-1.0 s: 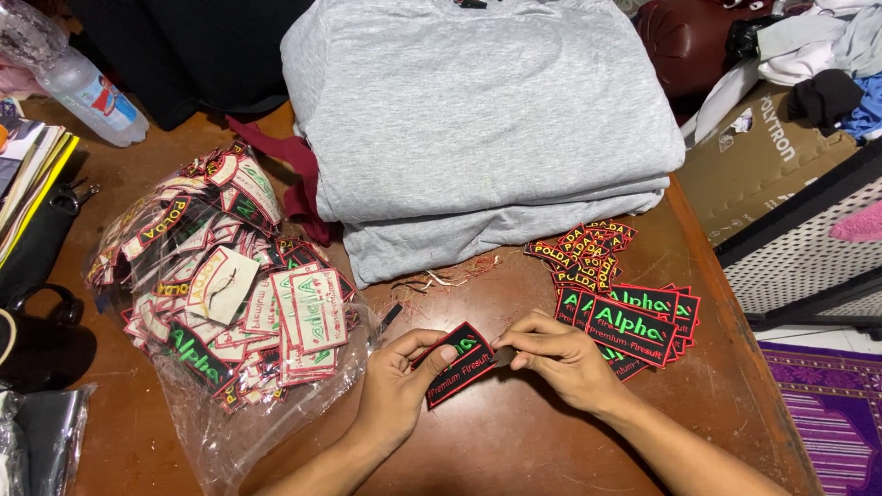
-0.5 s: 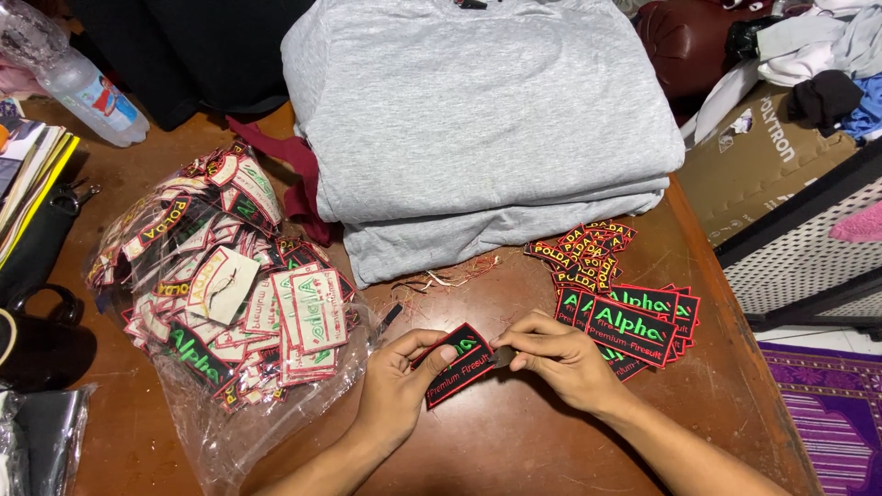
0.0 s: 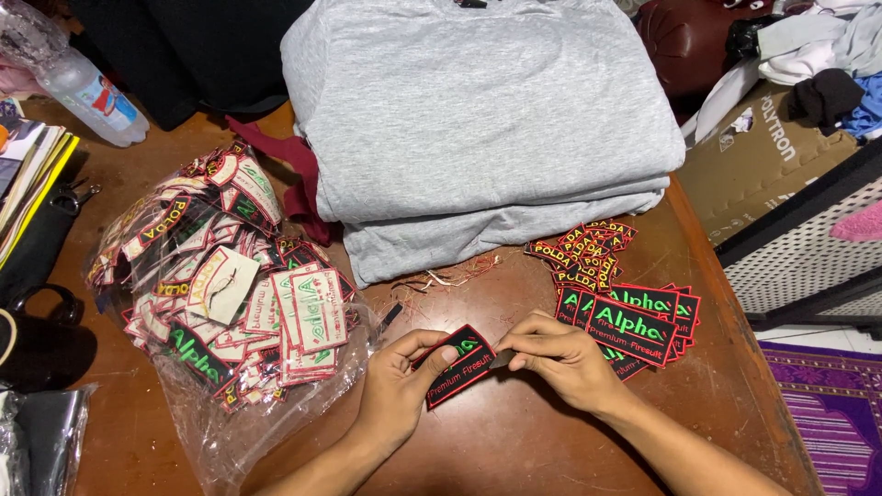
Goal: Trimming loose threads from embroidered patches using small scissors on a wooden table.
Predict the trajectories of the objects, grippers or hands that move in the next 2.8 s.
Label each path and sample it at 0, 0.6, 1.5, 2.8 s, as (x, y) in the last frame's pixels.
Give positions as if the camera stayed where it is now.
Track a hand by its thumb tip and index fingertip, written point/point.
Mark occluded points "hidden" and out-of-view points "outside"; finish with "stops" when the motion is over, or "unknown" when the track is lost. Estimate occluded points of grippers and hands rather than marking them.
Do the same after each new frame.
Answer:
black Alpha patch with red border: (456, 368) (457, 363) (453, 400) (439, 386)
small yellow thread snips: (507, 358) (522, 335) (521, 352) (490, 372)
left hand: (454, 351)/(458, 348) (450, 348)/(440, 347) (473, 374)/(473, 374) (466, 372)/(469, 367)
right hand: (510, 365)/(495, 350) (531, 337)/(504, 308) (502, 368)/(484, 347) (501, 389)/(493, 352)

